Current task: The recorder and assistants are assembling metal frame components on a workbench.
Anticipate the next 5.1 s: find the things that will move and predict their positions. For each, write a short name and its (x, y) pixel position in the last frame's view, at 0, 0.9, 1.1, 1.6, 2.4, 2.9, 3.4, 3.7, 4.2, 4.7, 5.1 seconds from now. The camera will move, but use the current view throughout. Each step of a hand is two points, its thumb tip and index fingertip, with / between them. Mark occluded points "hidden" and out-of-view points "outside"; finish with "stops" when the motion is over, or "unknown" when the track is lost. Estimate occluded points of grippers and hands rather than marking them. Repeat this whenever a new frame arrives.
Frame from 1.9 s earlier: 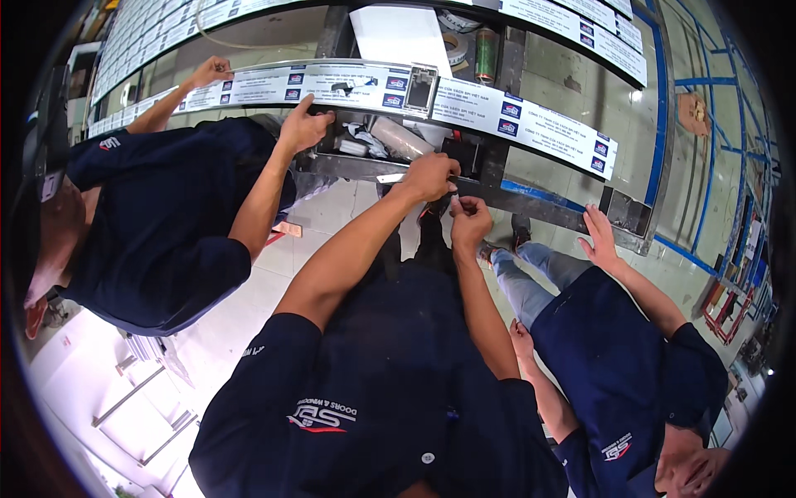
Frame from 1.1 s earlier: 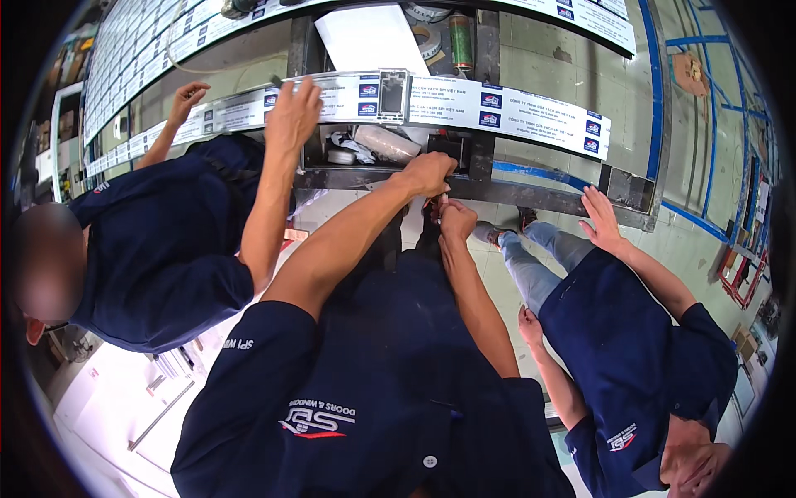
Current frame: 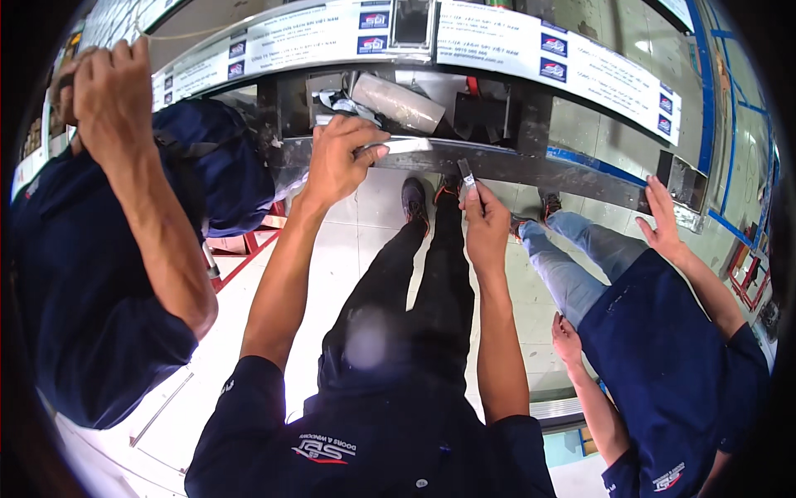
flat metal blade: (398, 147) (459, 156) (460, 158) (461, 157) (464, 158) (467, 160) (470, 161) (469, 164) (470, 162) (427, 143) (421, 152)
left hand: (386, 155)/(384, 137) (439, 158)/(441, 149) (442, 158)/(442, 151) (447, 159)/(445, 157) (448, 163)/(450, 157) (450, 169)/(453, 161) (450, 173)/(455, 164) (451, 169)/(450, 157) (455, 171)/(456, 158) (414, 153)/(413, 139) (447, 174)/(442, 171)

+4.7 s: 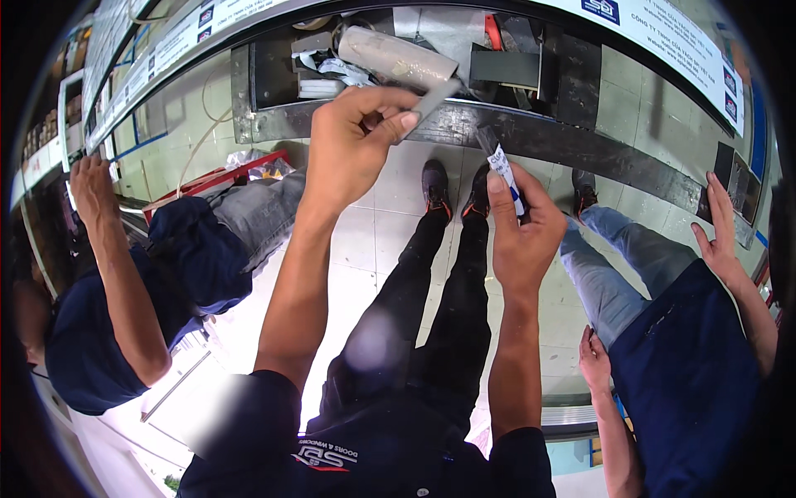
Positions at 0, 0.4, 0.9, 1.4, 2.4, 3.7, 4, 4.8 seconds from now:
small tool with tape-wrapped handle: (500, 166) (487, 171) (502, 164) (492, 175) (489, 205) (508, 166) (502, 162) (497, 154)
left hand: (414, 118)/(413, 99) (455, 144)/(449, 140) (475, 222)/(471, 211) (474, 170)/(468, 167) (485, 168)/(496, 155) (494, 133)/(503, 110) (504, 135)/(513, 104) (492, 137)/(510, 113)
right hand: (490, 174)/(494, 165) (477, 179)/(493, 158) (494, 175)/(503, 155) (484, 181)/(503, 161) (518, 201)/(473, 235) (519, 173)/(491, 188) (511, 168)/(486, 186) (504, 162)/(486, 179)

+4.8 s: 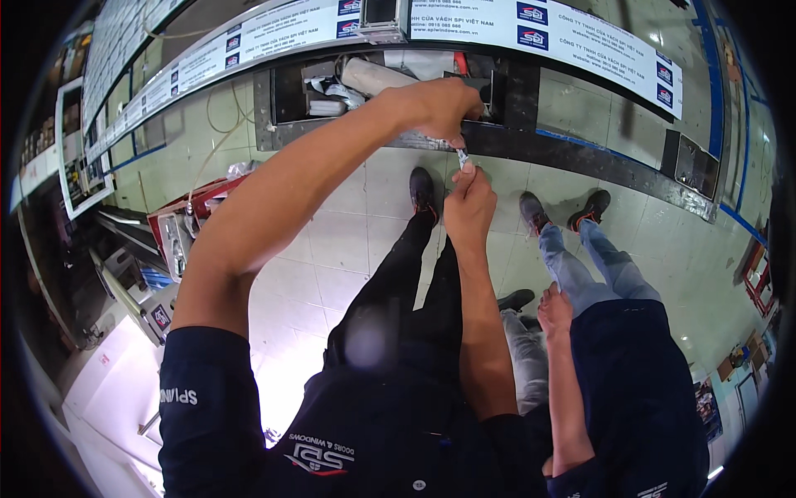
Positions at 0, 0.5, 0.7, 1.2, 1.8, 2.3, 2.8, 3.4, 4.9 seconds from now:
small tool with tape-wrapped handle: (463, 157) (457, 201) (442, 234) (412, 252) (412, 252) (434, 234) (455, 220) (456, 229) (460, 194)
left hand: (457, 144)/(471, 124) (459, 211)/(451, 180) (447, 249)/(428, 219) (417, 256)/(395, 236) (430, 275)/(389, 247) (443, 252)/(413, 218) (449, 242)/(432, 191) (449, 247)/(444, 202) (455, 203)/(451, 184)
right hand: (467, 162)/(456, 177) (469, 209)/(447, 208) (439, 243)/(427, 222) (406, 251)/(401, 228) (419, 249)/(410, 230) (436, 232)/(430, 216) (463, 228)/(470, 210) (452, 238)/(467, 204) (461, 211)/(459, 194)

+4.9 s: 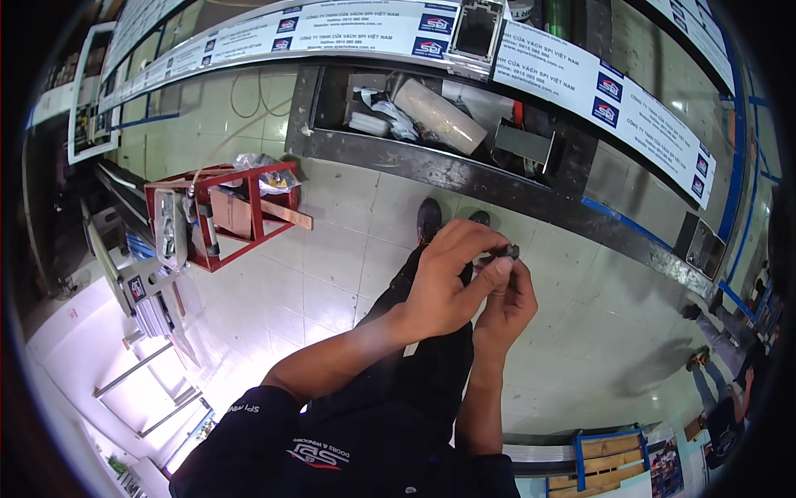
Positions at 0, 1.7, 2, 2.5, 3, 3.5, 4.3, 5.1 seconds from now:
flat metal blade: hidden hidden (465, 157) (477, 159) (474, 177) (475, 190) (490, 186) (495, 187)
small tool with tape-wrapped handle: (505, 253) (515, 265) (534, 262) (539, 251) (524, 241) (495, 226) (500, 215) (499, 214)
left hand: (501, 262)/(502, 242) (476, 152)/(479, 148) (469, 164)/(474, 153) (473, 167)/(471, 150) (463, 191)/(463, 183) (469, 201)/(469, 188) (475, 193)/(476, 183) (478, 190)/(483, 182)
right hand: (501, 269)/(499, 250) (526, 265)/(510, 253) (549, 263)/(529, 244) (555, 258)/(542, 238) (539, 247)/(532, 230) (517, 221)/(498, 216) (509, 217)/(495, 216) (504, 216)/(495, 217)

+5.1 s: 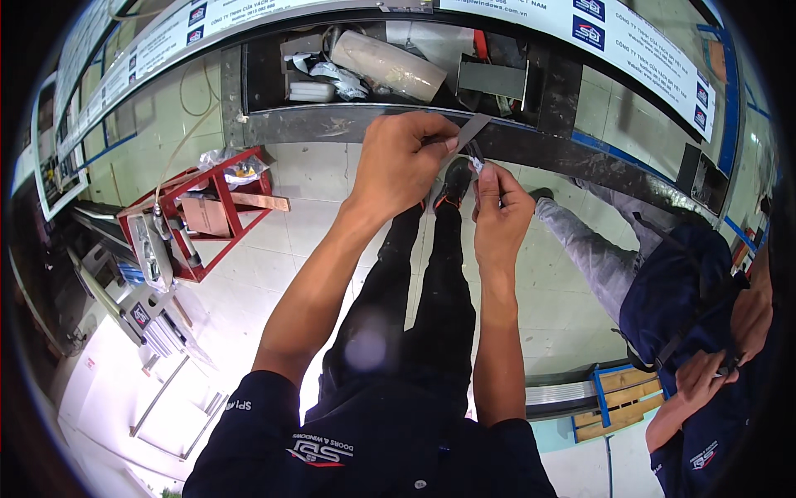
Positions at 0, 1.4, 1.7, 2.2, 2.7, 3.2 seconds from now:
flat metal blade: (468, 134) (488, 162) (492, 156) (487, 161) (485, 148) (486, 147)
small tool with tape-wrapped handle: (478, 164) (504, 187) (507, 180) stops
left hand: (448, 142)/(452, 131) (455, 206)/(471, 169) (461, 201)/(475, 166) (461, 201)/(469, 162) (462, 195)/(471, 159) (467, 194)/(474, 161)
right hand: (484, 167)/(474, 168) (492, 176)/(510, 174) stops

